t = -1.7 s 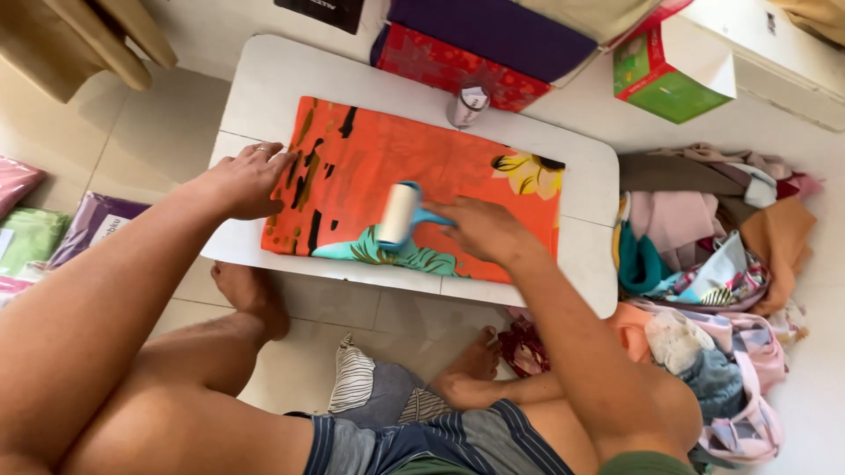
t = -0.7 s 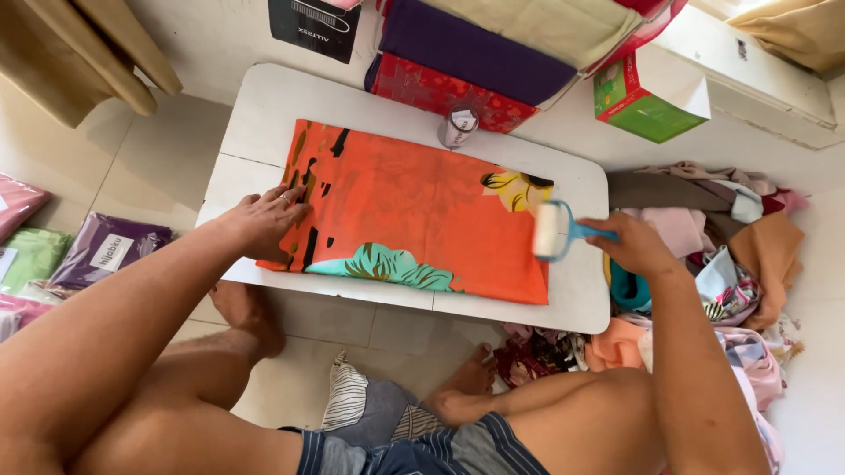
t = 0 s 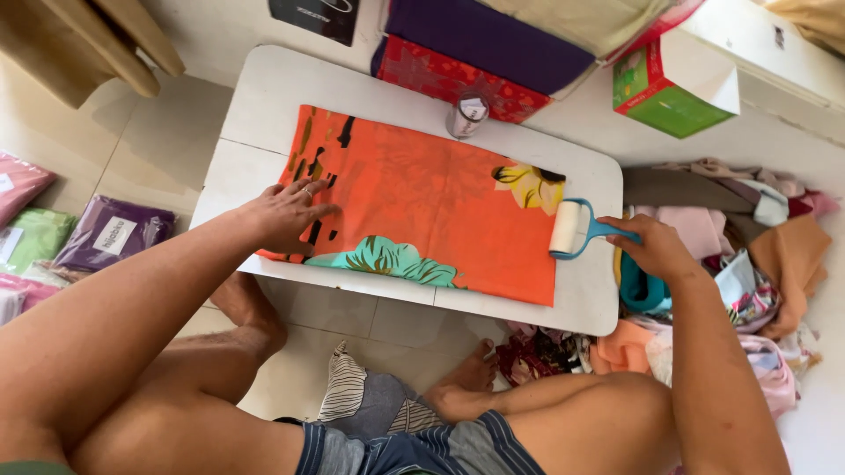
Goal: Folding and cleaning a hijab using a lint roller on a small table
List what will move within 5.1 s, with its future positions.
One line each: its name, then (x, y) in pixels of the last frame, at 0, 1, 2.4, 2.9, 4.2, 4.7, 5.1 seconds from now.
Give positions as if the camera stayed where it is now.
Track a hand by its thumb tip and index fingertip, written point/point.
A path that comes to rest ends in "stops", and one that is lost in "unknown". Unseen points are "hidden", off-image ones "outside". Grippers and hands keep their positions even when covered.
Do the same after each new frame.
orange floral hijab: (416, 205) (416, 205) (416, 205) (416, 205) (421, 216) (419, 244) (420, 252)
blue-handled lint roller: (584, 230) (349, 135) (686, 88) (715, 113) stops
left hand: (310, 252)/(336, 208) (297, 240)/(298, 205) (326, 210)/(337, 175) (324, 248)/(350, 182) (308, 128)/(313, 128) (265, 256)/(265, 251) (280, 274)/(274, 259)
right hand: (605, 238)/(598, 217) (382, 139)/(365, 121) (680, 96)/(735, 59) (512, 289)/(519, 214) (561, 197)/(565, 191) (553, 304)/(550, 294) (536, 313)/(536, 302)

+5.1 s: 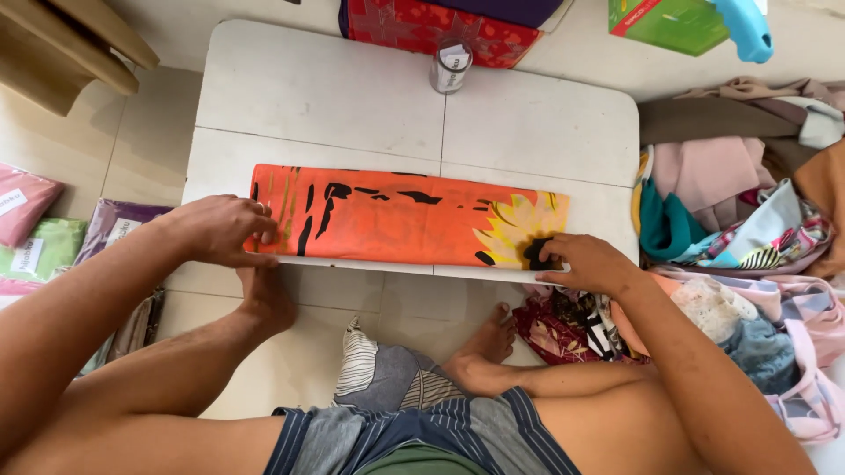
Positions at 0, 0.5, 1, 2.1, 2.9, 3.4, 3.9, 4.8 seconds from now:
orange floral hijab: (409, 219) (405, 218) (413, 180) stops
blue-handled lint roller: (742, 24) (742, 24) (742, 24) outside (500, 160) (596, 171) (611, 200) (550, 202)
left hand: (272, 256)/(265, 242) (286, 184)/(294, 165) (307, 142)/(316, 124) (284, 121)/(249, 133) (317, 186)/(325, 154) (298, 197)/(304, 153) (295, 198)/(304, 171) (283, 203)/(297, 198)
right hand: (543, 271)/(543, 260) (546, 206)/(545, 193) (542, 193)/(548, 138) outside (530, 172)/(516, 151) (628, 186)/(614, 159) (644, 204)/(623, 187) (585, 213)/(566, 190)

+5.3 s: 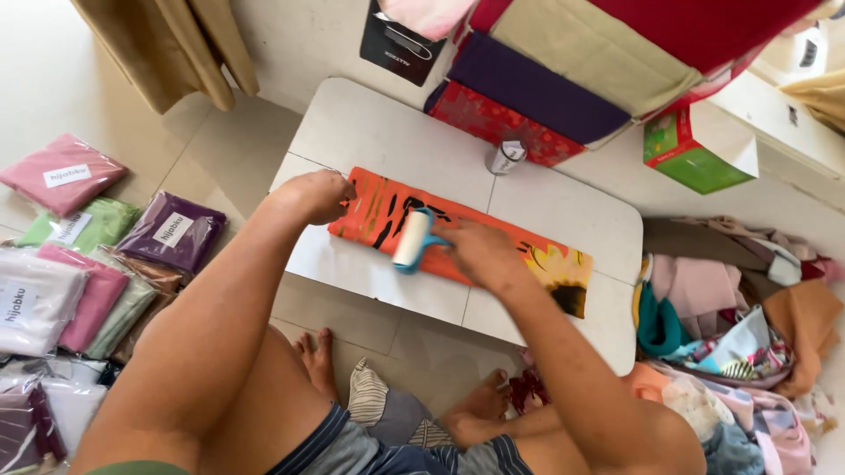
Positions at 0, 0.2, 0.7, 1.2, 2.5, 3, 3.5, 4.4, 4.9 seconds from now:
blue-handled lint roller: (420, 240) (361, 219) (461, 224) (390, 193) (575, 278) (622, 315) (544, 282) (454, 251) (599, 307)
left hand: (341, 212)/(348, 202) (338, 206)/(348, 198) (331, 213)/(348, 209) (328, 207)/(334, 205) (354, 229)/(362, 226) (341, 233)/(348, 241) (342, 223)/(349, 215) (336, 241)/(347, 221) (333, 245)/(349, 218)
right hand: (446, 252)/(430, 233) (388, 231)/(372, 209) (489, 234)/(474, 215) (418, 196)/(399, 182) (608, 292)/(595, 270) (651, 328)/(633, 307) (576, 293)/(562, 273) (485, 266)/(469, 247) (628, 325)/(614, 302)

